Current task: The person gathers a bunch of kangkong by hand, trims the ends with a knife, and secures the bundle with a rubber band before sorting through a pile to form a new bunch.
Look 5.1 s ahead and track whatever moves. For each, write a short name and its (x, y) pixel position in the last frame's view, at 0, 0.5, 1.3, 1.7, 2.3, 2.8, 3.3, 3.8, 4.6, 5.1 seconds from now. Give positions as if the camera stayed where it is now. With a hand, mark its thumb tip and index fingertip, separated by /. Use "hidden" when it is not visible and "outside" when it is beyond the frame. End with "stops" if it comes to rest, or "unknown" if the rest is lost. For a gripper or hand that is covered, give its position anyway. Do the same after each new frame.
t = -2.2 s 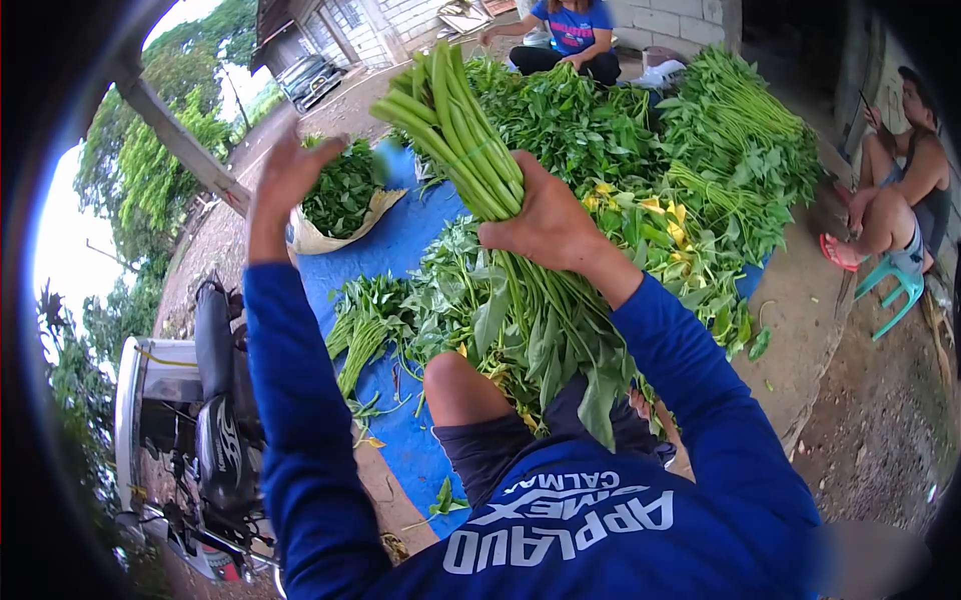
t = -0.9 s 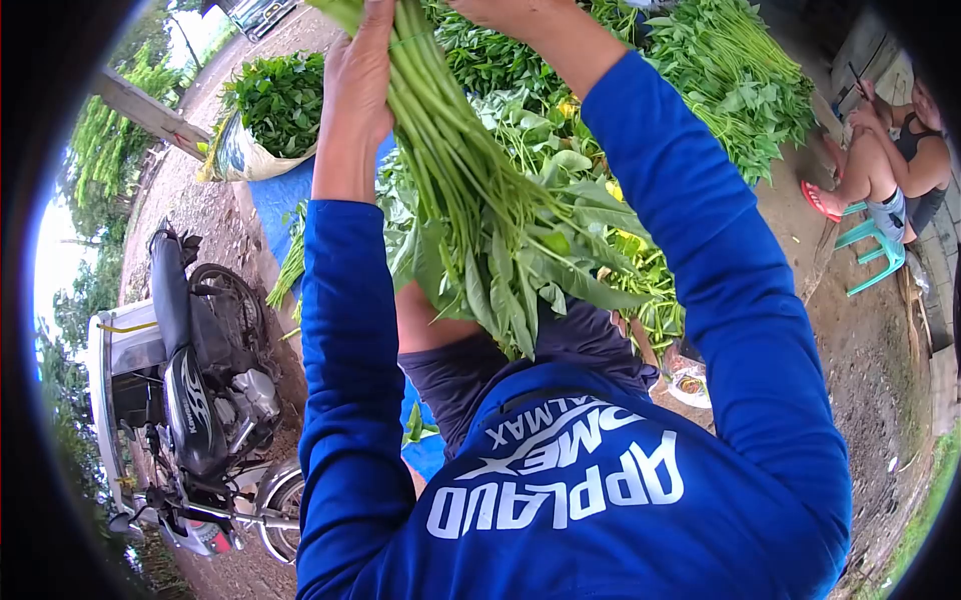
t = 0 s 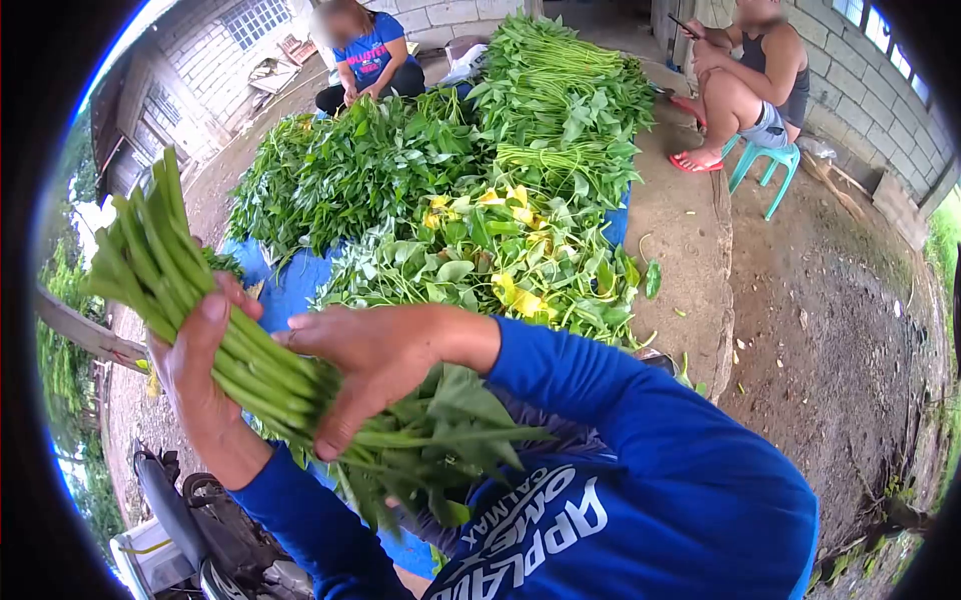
tied kangkong bundle: (293, 382) (204, 375) (363, 123) (363, 123) (363, 123) (363, 123) hidden hidden hidden hidden
small untied bunch of kangkong stalks: hidden hidden hidden hidden hidden hidden (422, 324) (391, 327) (342, 382) (337, 378)
right hand: (326, 445)/(272, 366) (219, 420)/(191, 341) (635, 356)/(648, 341) (595, 281)/(594, 276) (459, 326)/(461, 312) (445, 106)/(449, 72) (420, 319)/(431, 320) (378, 323)/(379, 319) (361, 383)/(367, 381) (376, 375)/(378, 373)

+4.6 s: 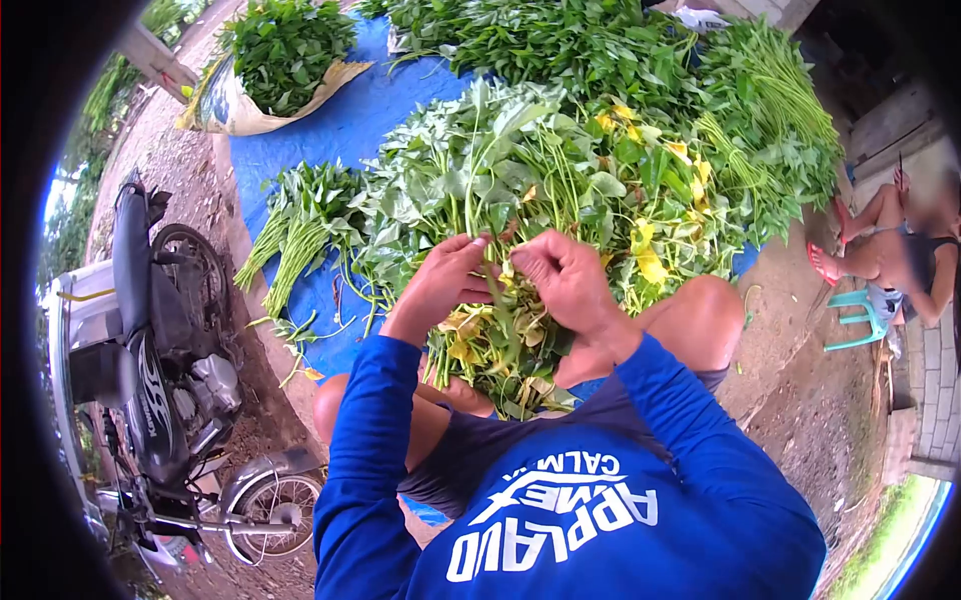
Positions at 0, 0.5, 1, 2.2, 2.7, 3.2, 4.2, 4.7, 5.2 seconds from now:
small untied bunch of kangkong stalks: (479, 232) (469, 221) (450, 233) (423, 233) (424, 224) (445, 234) (455, 243) (464, 252) (458, 240)
left hand: (483, 236)/(494, 246) (462, 233)/(467, 232) (443, 234)/(444, 238) (414, 205)/(437, 219) (424, 216)/(443, 230) (451, 223)/(473, 232) (456, 231)/(478, 244) (481, 259)/(493, 251) (458, 215)/(477, 220)
right hand: (523, 256)/(527, 256) (532, 253)/(527, 250) (468, 284)/(463, 278) (580, 203)/(581, 198) (541, 227)/(542, 200) (474, 267)/(466, 242) (516, 201)/(510, 197) (636, 146)/(626, 138) (480, 275)/(479, 220)

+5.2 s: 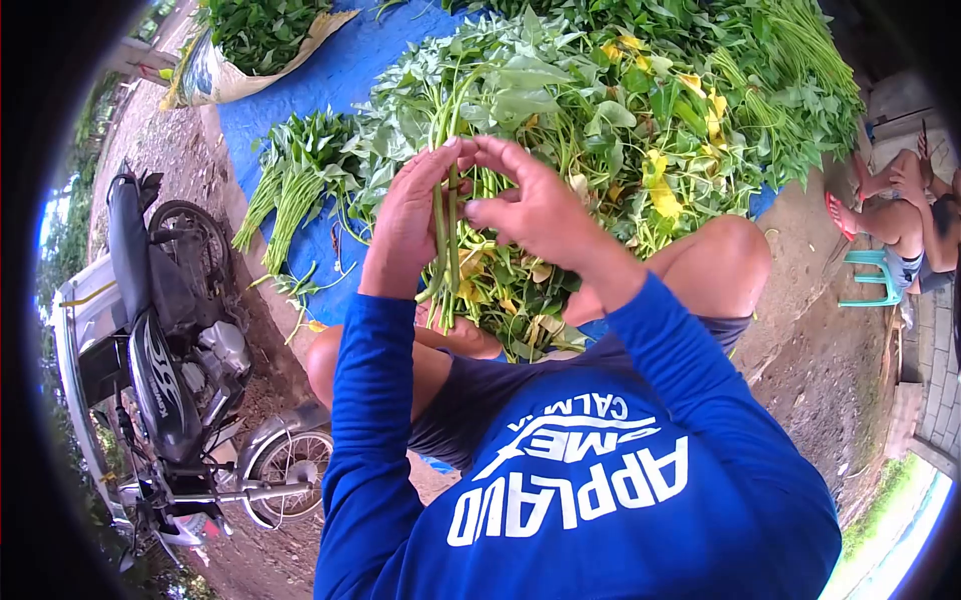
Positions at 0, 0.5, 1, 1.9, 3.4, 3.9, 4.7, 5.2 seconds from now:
small untied bunch of kangkong stalks: (446, 168) (430, 173) (365, 169) (268, 188) (438, 169) (459, 192) (495, 209) (416, 174)
left hand: (444, 140)/(468, 146) (427, 151)/(450, 155) (359, 143)/(378, 158) (262, 165)/(282, 181) (473, 180)/(485, 182) (486, 196)/(491, 216) (525, 241)/(513, 252) (432, 181)/(428, 211)
right hand: (471, 205)/(469, 145) (459, 202)/(454, 194) (611, 98)/(601, 91) (432, 100)/(431, 101) (466, 142)/(461, 147) (540, 116)/(541, 120) (540, 185)/(546, 173) (650, 51)/(642, 53)

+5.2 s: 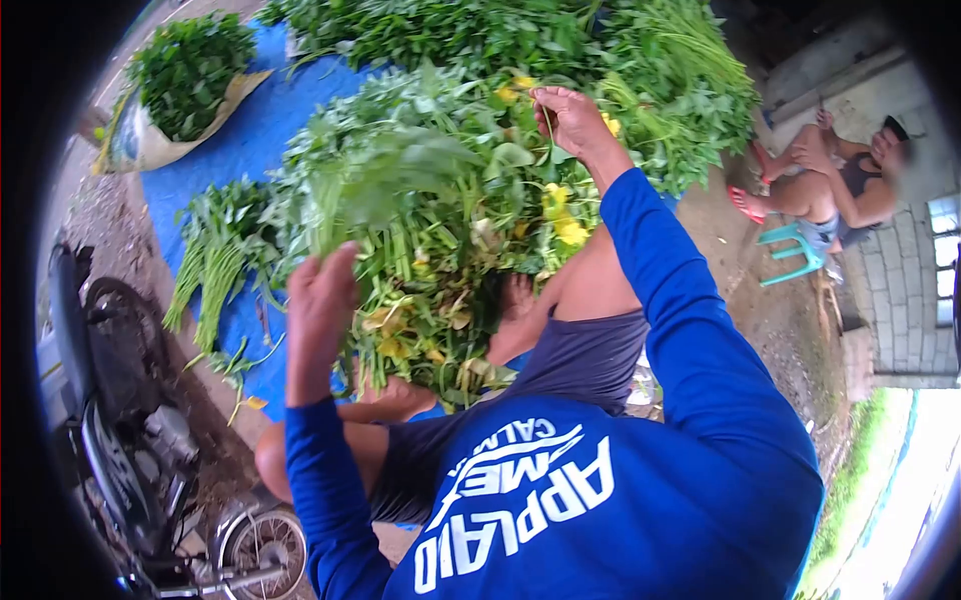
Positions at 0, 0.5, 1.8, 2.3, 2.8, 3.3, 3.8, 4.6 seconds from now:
small untied bunch of kangkong stalks: (333, 240) (275, 251) (337, 250) (270, 265) (279, 245) (280, 261) (320, 259) (342, 254)
left hand: (348, 245)/(347, 274) (269, 217)/(280, 241) (330, 230)/(359, 238) (259, 233)/(279, 263) (273, 215)/(289, 245) (281, 233)/(295, 262) (346, 234)/(344, 235) (354, 232)/(372, 240)
right hand: (539, 92)/(531, 94) (472, 202)/(480, 202) (368, 266)/(359, 254) (486, 173)/(482, 180) (461, 149)/(463, 153) (449, 205)/(440, 191) (427, 247)/(418, 225) (413, 235)/(401, 215)

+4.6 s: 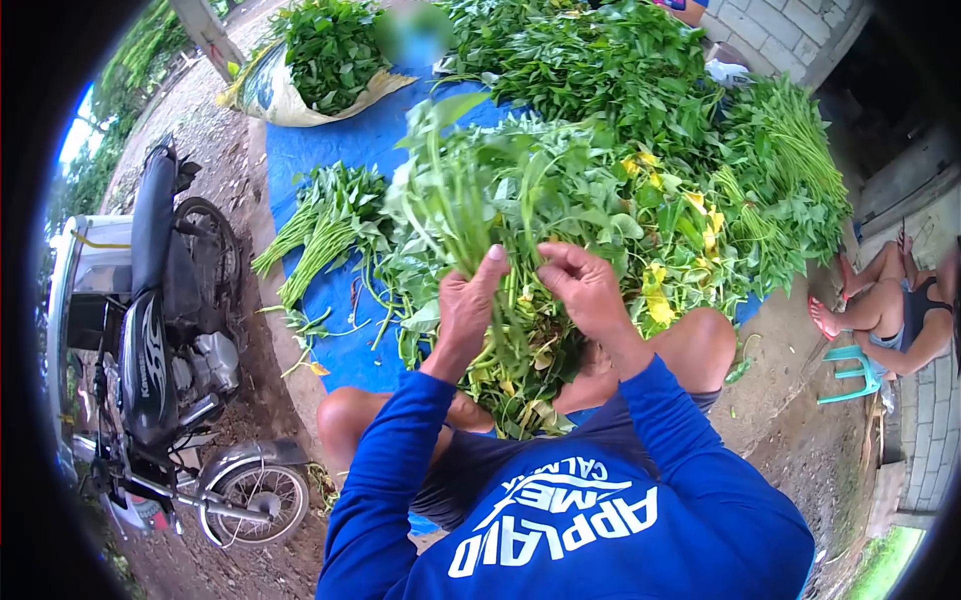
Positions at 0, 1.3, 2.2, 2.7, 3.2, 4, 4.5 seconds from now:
small untied bunch of kangkong stalks: (478, 267) (363, 239) (334, 246) (329, 253) (347, 252) (349, 243) (348, 241)
loose clump of leafy kangkong: hidden (515, 247) (486, 245) (513, 227) (528, 238) (521, 223) (529, 184)
left hand: (496, 252)/(505, 264) (361, 204)/(369, 226) (336, 217)/(346, 236) (326, 216)/(341, 236) (347, 219)/(359, 237) (352, 211)/(363, 231) (350, 207)/(358, 221)
right hand: (542, 272)/(536, 252) (591, 251)/(593, 239) (485, 295)/(517, 252) (538, 239)/(524, 241) (526, 280)/(560, 234) (548, 261)/(544, 251) (587, 187)/(570, 189)

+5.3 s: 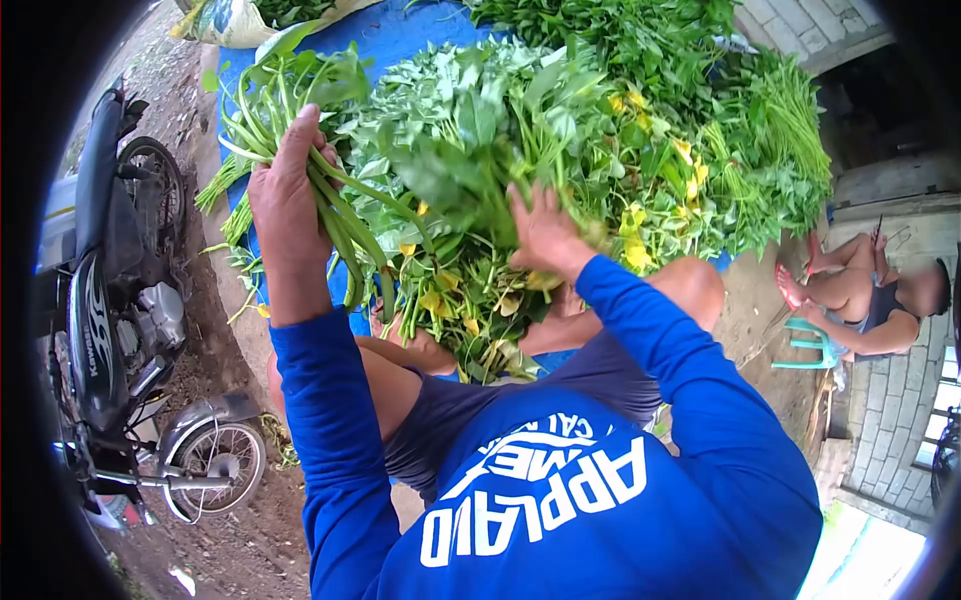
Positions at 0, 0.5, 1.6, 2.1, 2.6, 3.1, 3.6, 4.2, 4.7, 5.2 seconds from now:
small untied bunch of kangkong stalks: (305, 156) (321, 158) (375, 174) (415, 177) (479, 197) (460, 183) (423, 159) (426, 146) (403, 148) (390, 148)
loose clump of leafy kangkong: (495, 172) (539, 177) stops
left hand: (310, 115)/(319, 141) (327, 109)/(333, 139) (392, 136)/(398, 173) (449, 156)/(453, 168) (499, 179)/(505, 192) (473, 155)/(482, 179) (411, 127)/(432, 149) (415, 117)/(438, 130) (399, 113)/(417, 123) (388, 111)/(409, 116)
right hand: (518, 254)/(522, 191) (574, 184)/(571, 184) (609, 161)/(603, 168) (608, 194)/(604, 181) (519, 244)/(508, 231) (517, 267)/(512, 253) (631, 230)/(630, 214) (515, 276)/(498, 236) (504, 270)/(501, 252) (511, 268)/(492, 254)

